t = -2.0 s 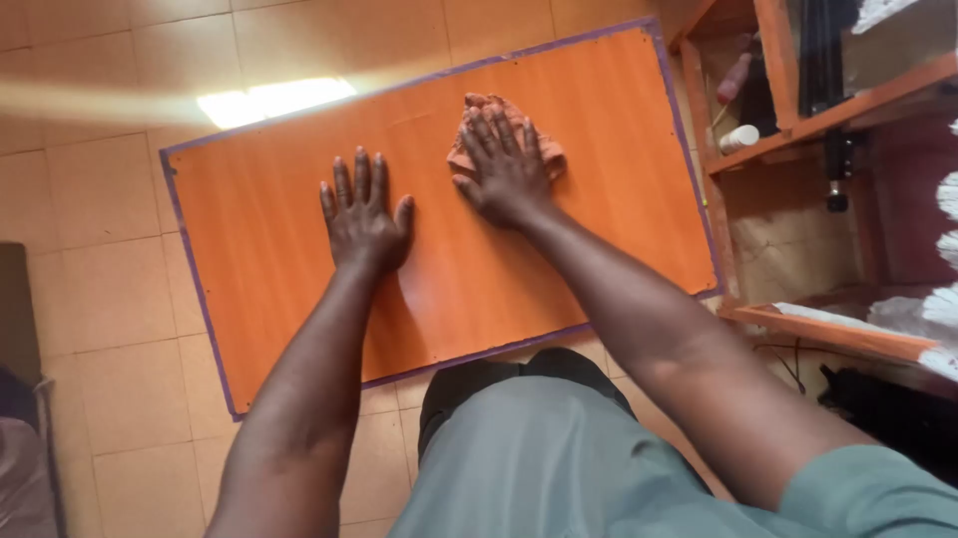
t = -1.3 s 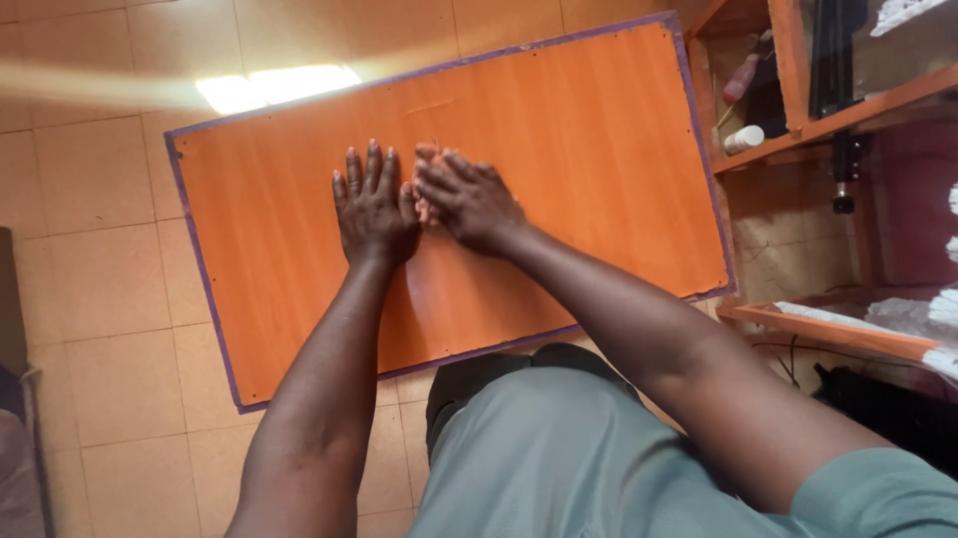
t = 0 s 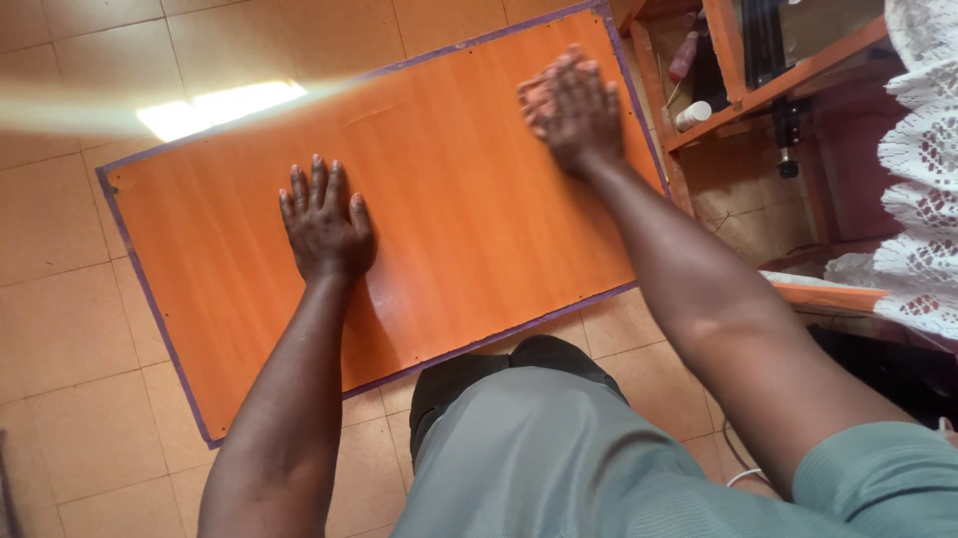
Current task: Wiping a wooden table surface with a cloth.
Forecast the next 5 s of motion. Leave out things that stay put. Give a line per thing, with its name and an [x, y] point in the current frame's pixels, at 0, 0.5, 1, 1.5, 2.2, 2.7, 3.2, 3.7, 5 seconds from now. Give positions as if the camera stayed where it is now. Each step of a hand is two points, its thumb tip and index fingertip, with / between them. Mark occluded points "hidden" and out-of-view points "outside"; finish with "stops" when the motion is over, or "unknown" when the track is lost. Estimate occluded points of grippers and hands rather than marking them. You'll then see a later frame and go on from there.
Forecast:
orange-pink cleaning cloth: [563, 94] [574, 147] [440, 225] [564, 166] [569, 179] [455, 160] [407, 151] [347, 188] [418, 107]
left hand: [357, 199]/[334, 164] [359, 200]/[336, 164] [361, 200]/[338, 166] [365, 201]/[342, 168] [367, 203]/[344, 170] [341, 220]/[311, 193] [235, 286]/[175, 266] [247, 275]/[188, 257] [241, 276]/[187, 278]
right hand: [545, 106]/[555, 66] [549, 157]/[574, 123] [433, 257]/[428, 214] [551, 195]/[553, 154] [548, 196]/[571, 157] [439, 187]/[444, 143] [395, 176]/[402, 130] [336, 220]/[331, 174] [399, 127]/[405, 86]

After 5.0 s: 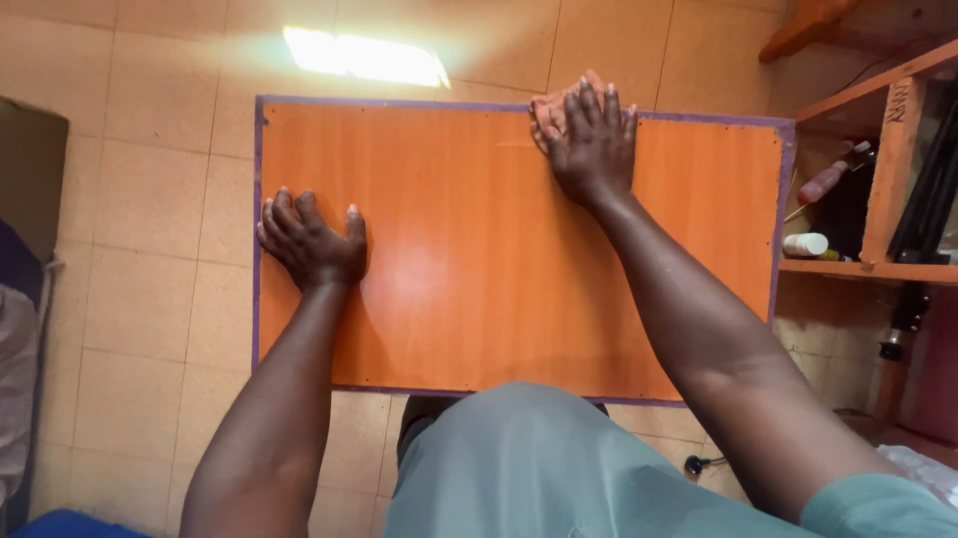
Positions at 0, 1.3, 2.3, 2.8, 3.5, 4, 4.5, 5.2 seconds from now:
orange-pink cleaning cloth: [575, 117] [474, 146] [392, 137] [393, 194] [434, 203] [410, 147] [444, 191] [433, 205]
left hand: [353, 211]/[309, 195] [515, 203]/[511, 153] [440, 175]/[416, 126] [441, 232]/[413, 178] [474, 249]/[460, 200] [459, 173]/[441, 127] [484, 235]/[479, 188] [475, 241]/[464, 195]
right hand: [550, 129]/[570, 91] [537, 175]/[553, 138] [536, 175]/[554, 140] [534, 176]/[553, 142] [542, 177]/[563, 140] [549, 179]/[571, 141] stops

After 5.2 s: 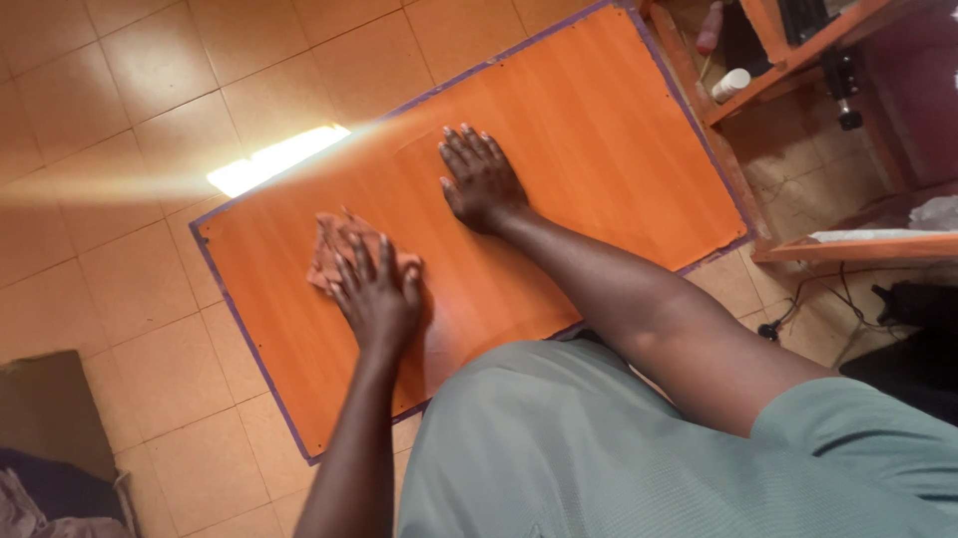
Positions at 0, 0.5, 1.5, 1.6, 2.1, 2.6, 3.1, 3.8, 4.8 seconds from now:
orange-pink cleaning cloth: [358, 259] [298, 212] [289, 237] [299, 252] [322, 287] [305, 258] [314, 298] [302, 287] [298, 296]
left hand: [412, 269]/[382, 236] [353, 209]/[319, 179] [346, 237]/[311, 209] [355, 250]/[321, 223] [380, 292]/[347, 262] [361, 258]/[327, 232] [374, 304]/[340, 276] [363, 293]/[328, 265] [360, 298]/[325, 271]

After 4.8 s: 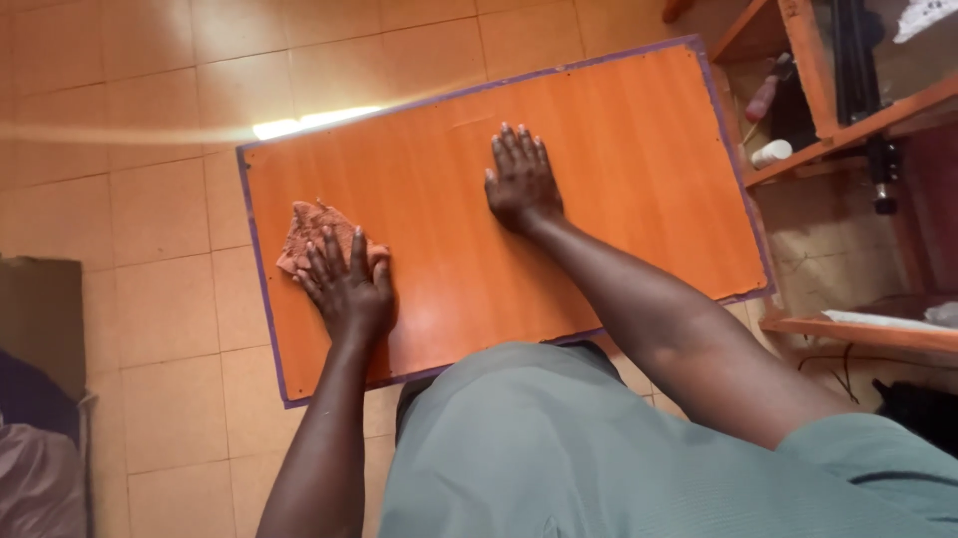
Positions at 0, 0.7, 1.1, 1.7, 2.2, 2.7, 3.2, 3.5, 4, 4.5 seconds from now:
orange-pink cleaning cloth: [326, 247] [310, 218] [330, 212] [332, 195] [326, 200] [326, 218] [328, 240] [318, 217] [317, 231] [304, 203]
left hand: [384, 263]/[357, 230] [369, 238]/[338, 199] [272, 251]/[237, 259] [279, 234]/[262, 250] [273, 237]/[263, 255] [281, 250]/[262, 270] [288, 249]/[267, 258] [290, 245]/[269, 255] [289, 248]/[276, 255] [281, 284]/[286, 288]
right hand: [489, 172]/[499, 135] [465, 176]/[478, 138] [363, 249]/[348, 207] [359, 226]/[348, 183] [336, 233]/[343, 184] [334, 247]/[311, 223] [336, 275]/[312, 246] [326, 252]/[307, 219] [327, 267]/[303, 233] [312, 239]/[297, 204]

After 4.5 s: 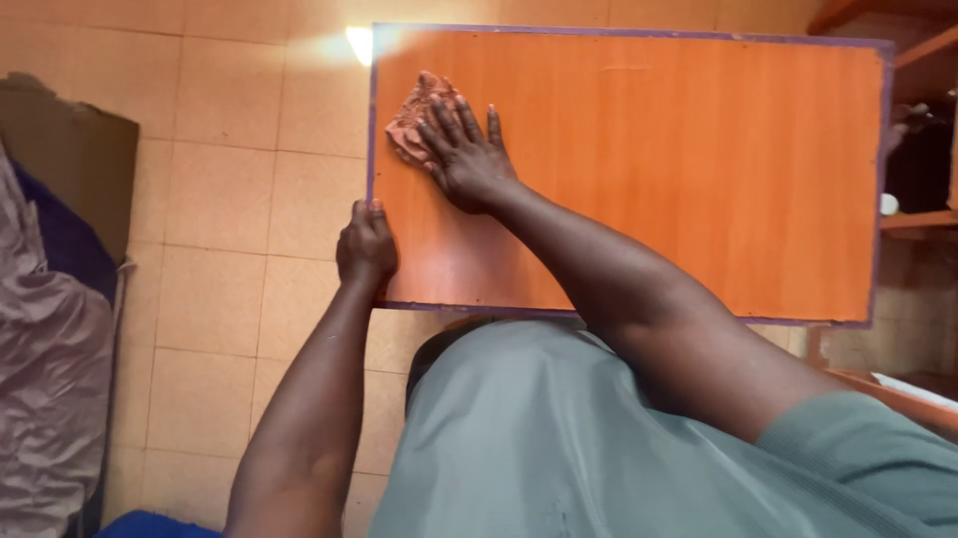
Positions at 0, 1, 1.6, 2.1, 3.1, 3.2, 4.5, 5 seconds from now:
orange-pink cleaning cloth: [428, 123] [421, 222] [412, 217] [407, 191] [404, 123] [403, 137] [434, 102] [445, 87]
left hand: [378, 201]/[375, 208] [370, 195]/[385, 206] [357, 194]/[377, 213] [378, 201]/[357, 181] [375, 196]/[376, 204] [376, 196]/[380, 210] [467, 133]/[435, 87] [479, 121]/[443, 72]
right hand: [425, 164]/[418, 121] [424, 250]/[392, 209] [415, 250]/[387, 216] [394, 215]/[384, 177] [399, 162]/[389, 114] [402, 171]/[392, 123] [508, 121]/[529, 79] [512, 113]/[534, 71]

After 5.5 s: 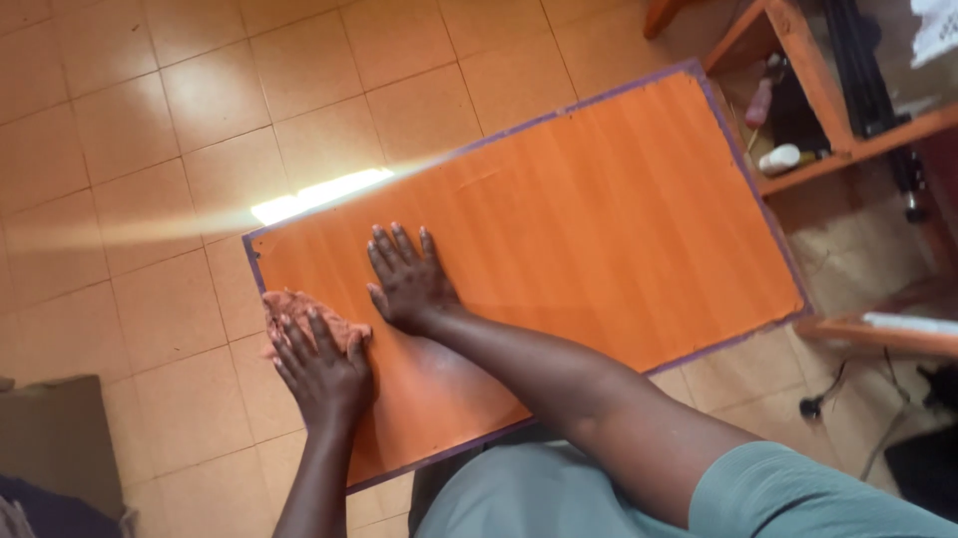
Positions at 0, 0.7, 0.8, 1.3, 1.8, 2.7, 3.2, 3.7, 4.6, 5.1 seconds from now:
orange-pink cleaning cloth: [308, 329] [270, 287] [278, 288] [283, 274] [276, 254] [309, 285] [369, 309] [357, 294] [322, 280] [357, 263]
left hand: [359, 338]/[306, 314] [320, 295]/[274, 267] [324, 293]/[279, 265] [324, 278]/[285, 251] [312, 253]/[270, 229] [354, 287]/[320, 255] [311, 326]/[279, 301] [308, 326]/[282, 302] [306, 328]/[269, 308] [306, 326]/[274, 305]
right hand: [372, 293]/[376, 246] [403, 298]/[399, 253] [404, 306]/[404, 261] [411, 306]/[410, 261] [411, 305]/[410, 261] [411, 317]/[411, 271] [412, 319]/[411, 275] [348, 363]/[322, 317] [314, 311]/[290, 286] [334, 292]/[337, 250]

